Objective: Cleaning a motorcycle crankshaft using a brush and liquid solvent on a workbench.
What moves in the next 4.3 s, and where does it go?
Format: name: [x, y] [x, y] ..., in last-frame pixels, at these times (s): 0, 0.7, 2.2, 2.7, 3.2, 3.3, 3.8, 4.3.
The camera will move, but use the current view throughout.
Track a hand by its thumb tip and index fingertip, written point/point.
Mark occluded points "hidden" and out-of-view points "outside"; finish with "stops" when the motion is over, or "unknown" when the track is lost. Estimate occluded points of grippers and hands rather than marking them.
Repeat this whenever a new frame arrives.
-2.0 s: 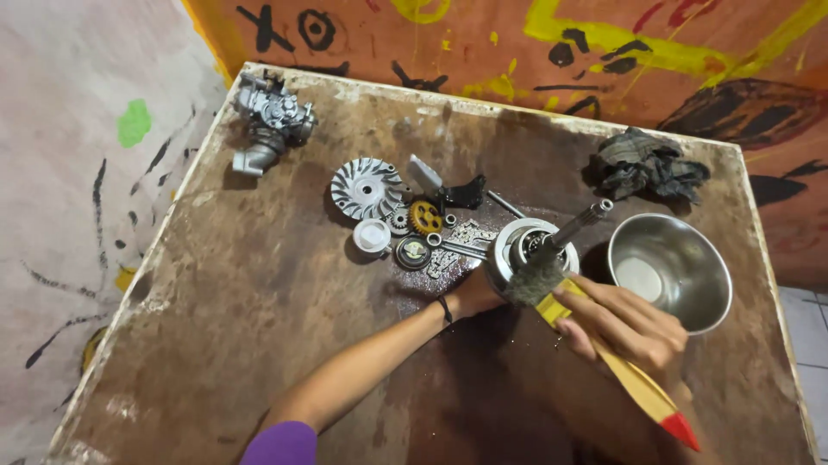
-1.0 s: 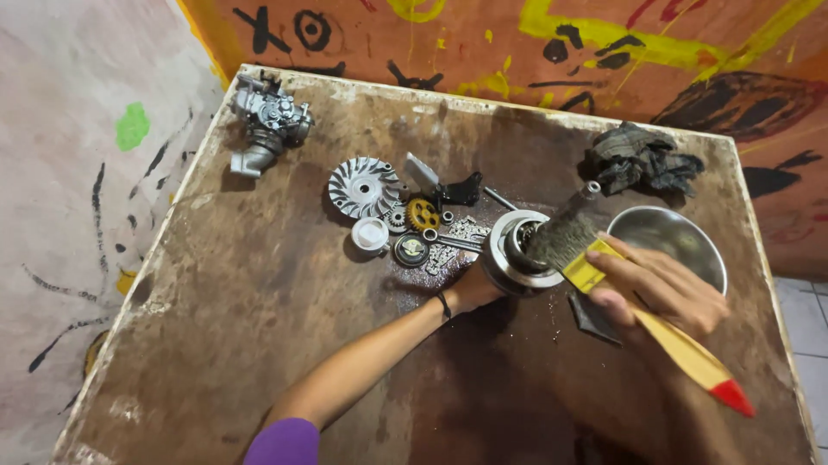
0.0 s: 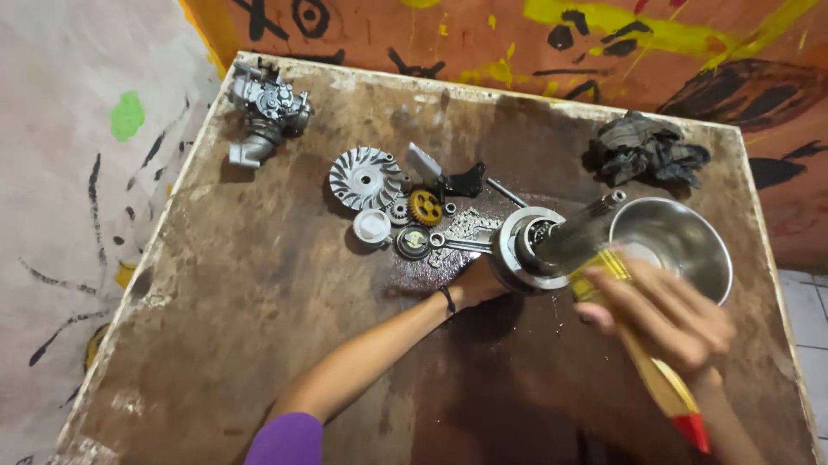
yellow paintbrush with red tip: [627, 328] [597, 351] [604, 375] [666, 325] [602, 163] [565, 154] [567, 170] [570, 212]
steel crankshaft with connecting rod: [536, 247] [538, 250] [545, 253] [539, 254] [547, 267] [543, 264] [550, 263] [542, 255]
right hand: [583, 296]/[597, 267] [590, 316]/[554, 291] [604, 359]/[550, 324] [625, 313]/[591, 281] [566, 184]/[569, 172] [531, 184]/[523, 182] [545, 210]/[533, 205] [536, 247]/[519, 251]

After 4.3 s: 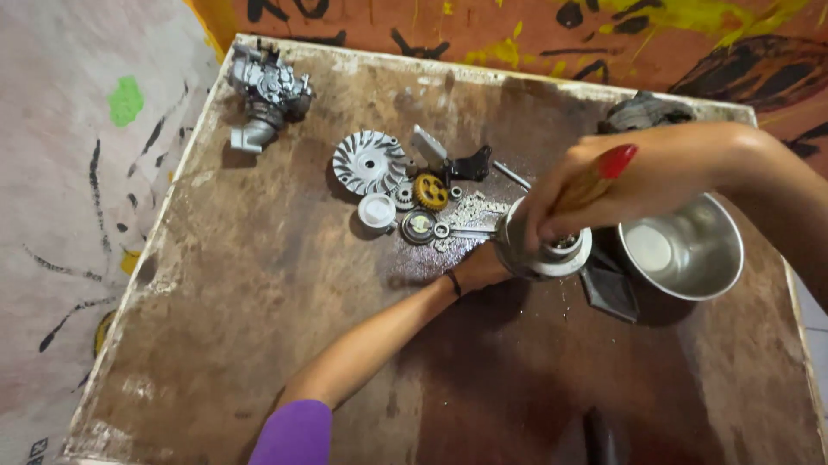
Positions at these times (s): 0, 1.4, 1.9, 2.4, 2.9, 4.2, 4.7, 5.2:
yellow paintbrush with red tip: [576, 194] [505, 216] [505, 242] [478, 238] [490, 219] [532, 186] [511, 212] [512, 229]
right hand: [540, 231]/[523, 236] [479, 242]/[465, 235] [489, 262]/[473, 246] [454, 267]/[445, 246] [476, 243]/[458, 223] [512, 205]/[518, 199] [493, 220]/[533, 224] [502, 226]/[530, 229]

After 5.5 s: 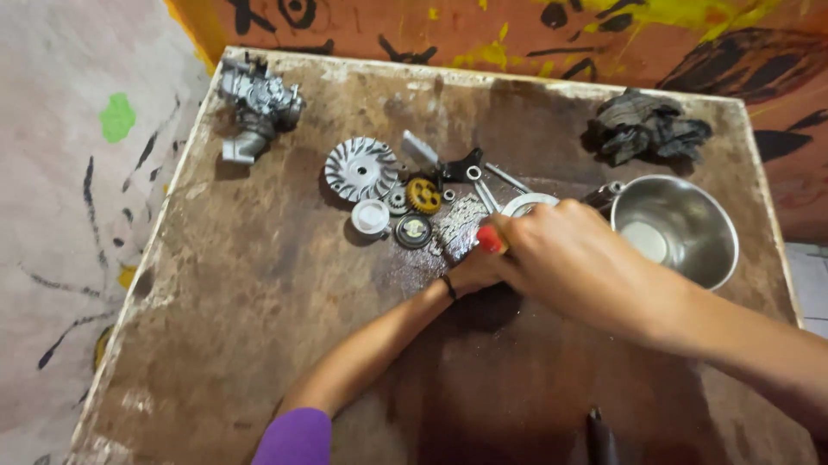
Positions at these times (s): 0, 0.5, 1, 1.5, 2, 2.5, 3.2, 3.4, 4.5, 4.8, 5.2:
yellow paintbrush with red tip: [498, 245] [553, 311] [630, 312] [590, 327] [608, 316] [611, 311] [621, 305] [645, 288] [656, 287] [653, 292] [647, 294]
left hand: [530, 274]/[527, 252] [526, 267]/[536, 233] [543, 253]/[542, 204] [531, 265]/[534, 218] [534, 260]/[533, 212] [536, 257]/[532, 205] [536, 261]/[536, 213] [541, 260]/[542, 210] [537, 261]/[540, 213] [536, 265]/[532, 208] [541, 263]/[539, 209]
right hand: [496, 245]/[506, 233] [572, 311]/[519, 258] [638, 313]/[568, 255] [605, 332]/[566, 295] [613, 316]/[575, 280] [609, 304]/[574, 269] [581, 302]/[558, 268] [594, 271]/[588, 241] [621, 280]/[604, 263] [615, 292]/[594, 276] [621, 272]/[607, 257]

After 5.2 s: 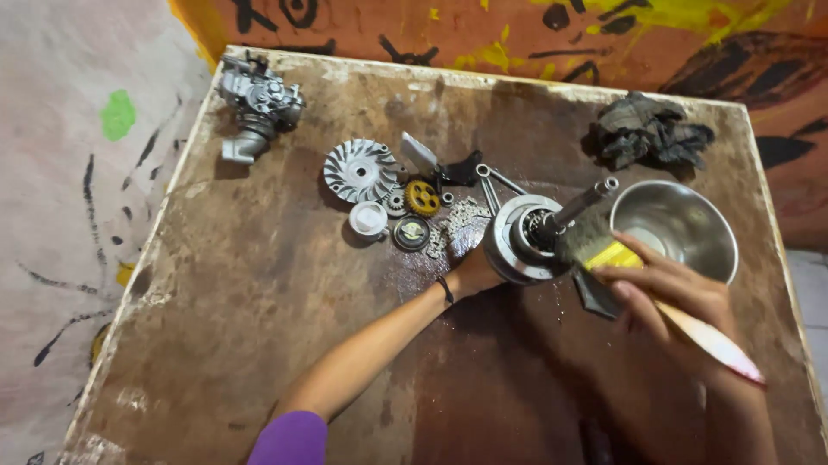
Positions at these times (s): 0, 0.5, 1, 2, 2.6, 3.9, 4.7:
yellow paintbrush with red tip: [656, 302] [660, 307] [653, 325] [633, 328] [645, 313] [656, 305] [673, 279]
left hand: [546, 266]/[546, 211] [540, 263]/[538, 216] [535, 270]/[536, 224] [540, 260]/[542, 219] [537, 263]/[536, 218] [547, 267]/[549, 204] [537, 255]/[536, 212]
right hand: [629, 279]/[615, 263] [620, 296]/[604, 284] [604, 299]/[591, 283] [601, 305]/[585, 288] [601, 296]/[588, 278] [614, 286]/[603, 269] [635, 271]/[620, 257]

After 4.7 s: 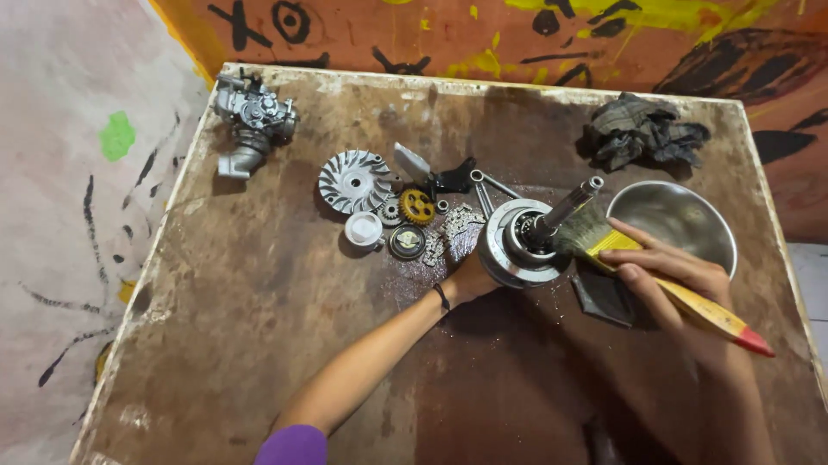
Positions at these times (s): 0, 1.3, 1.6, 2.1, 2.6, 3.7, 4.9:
yellow paintbrush with red tip: [660, 284] [634, 333] [630, 334] [628, 345] [643, 333] [644, 325] [638, 336]
right hand: [622, 278]/[608, 264] [602, 322]/[588, 301] [593, 327]/[583, 305] [599, 327]/[589, 310] [612, 317]/[601, 303] [614, 315]/[602, 301] [604, 323]/[596, 307]

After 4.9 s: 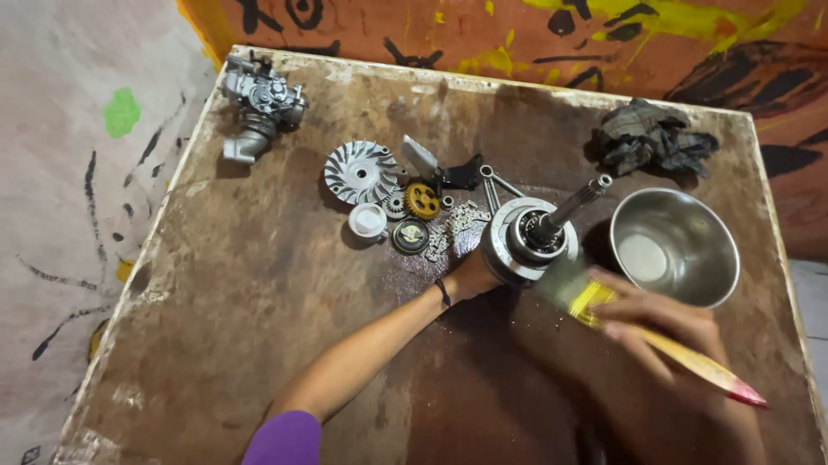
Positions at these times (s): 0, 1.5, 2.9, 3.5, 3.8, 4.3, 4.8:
yellow paintbrush with red tip: [644, 336] [662, 293] [660, 182] [614, 147] [612, 152] [595, 150] [584, 150]
left hand: [539, 266]/[537, 212] [528, 266]/[525, 219] [533, 269]/[530, 209] [532, 277]/[529, 221] [533, 282]/[532, 215] [535, 281]/[534, 213] [535, 272]/[532, 212]
right hand: [610, 322]/[603, 305] [637, 289]/[624, 279] [627, 192]/[637, 161] [606, 158]/[591, 155] [603, 175]/[593, 167] [586, 171]/[575, 165] [575, 167]/[566, 165]

